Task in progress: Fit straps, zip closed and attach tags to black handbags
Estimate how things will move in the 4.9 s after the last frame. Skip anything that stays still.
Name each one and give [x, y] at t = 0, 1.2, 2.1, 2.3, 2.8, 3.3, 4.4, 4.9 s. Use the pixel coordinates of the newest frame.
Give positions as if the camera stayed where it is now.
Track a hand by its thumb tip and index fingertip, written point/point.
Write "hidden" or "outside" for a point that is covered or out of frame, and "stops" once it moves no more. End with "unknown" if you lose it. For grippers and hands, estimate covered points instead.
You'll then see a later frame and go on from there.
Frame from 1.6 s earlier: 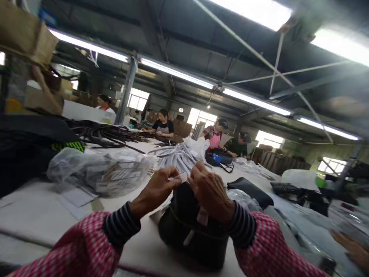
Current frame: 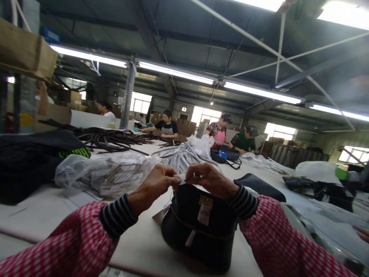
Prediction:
right hand: [187, 183]/[188, 184] [187, 182]/[186, 183] [185, 183]/[184, 184] [189, 182]/[186, 181] [187, 191]/[189, 182] [187, 182]/[188, 183] [186, 182]/[186, 184] [189, 180]/[188, 184]

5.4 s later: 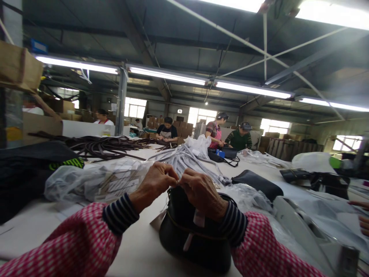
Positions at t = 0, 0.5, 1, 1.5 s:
left hand: [178, 183]/[178, 181] [174, 183]/[177, 181] [177, 187]/[175, 190] [176, 189]/[175, 192]
right hand: [182, 182]/[181, 188] [177, 185]/[178, 190] [180, 186]/[181, 189] [181, 189]/[178, 189]

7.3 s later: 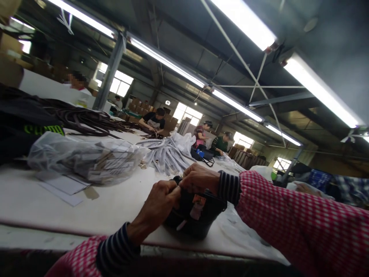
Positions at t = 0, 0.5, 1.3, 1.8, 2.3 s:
left hand: [181, 187]/[178, 202] [183, 185]/[179, 198] [184, 183]/[176, 192] [180, 185]/[171, 199] [183, 183]/[172, 197]

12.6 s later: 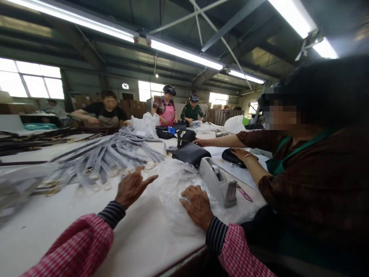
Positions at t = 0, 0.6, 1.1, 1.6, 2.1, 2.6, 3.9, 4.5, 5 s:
clear plastic bag: [182, 196] [178, 197] [182, 194] [184, 199] [190, 209] [183, 205] [181, 199] [179, 197] [177, 196]
grey tape dispenser: [218, 182] [218, 182] [218, 182] [218, 182] [218, 182] [212, 174] [205, 180] [210, 180] [209, 180]
left hand: [150, 179]/[147, 174] [160, 163]/[154, 173] [158, 162]/[151, 164] [161, 172]/[156, 173] [169, 191]/[170, 191] [168, 183]/[161, 186] [153, 163]/[148, 171] unknown
right hand: [182, 201]/[181, 199] [190, 181]/[192, 166] [195, 165]/[195, 168] [192, 159]/[190, 161] [189, 178]/[183, 178] [186, 173]/[184, 166] [193, 166]/[197, 159] [200, 159]/[206, 155] [198, 161]/[205, 155]

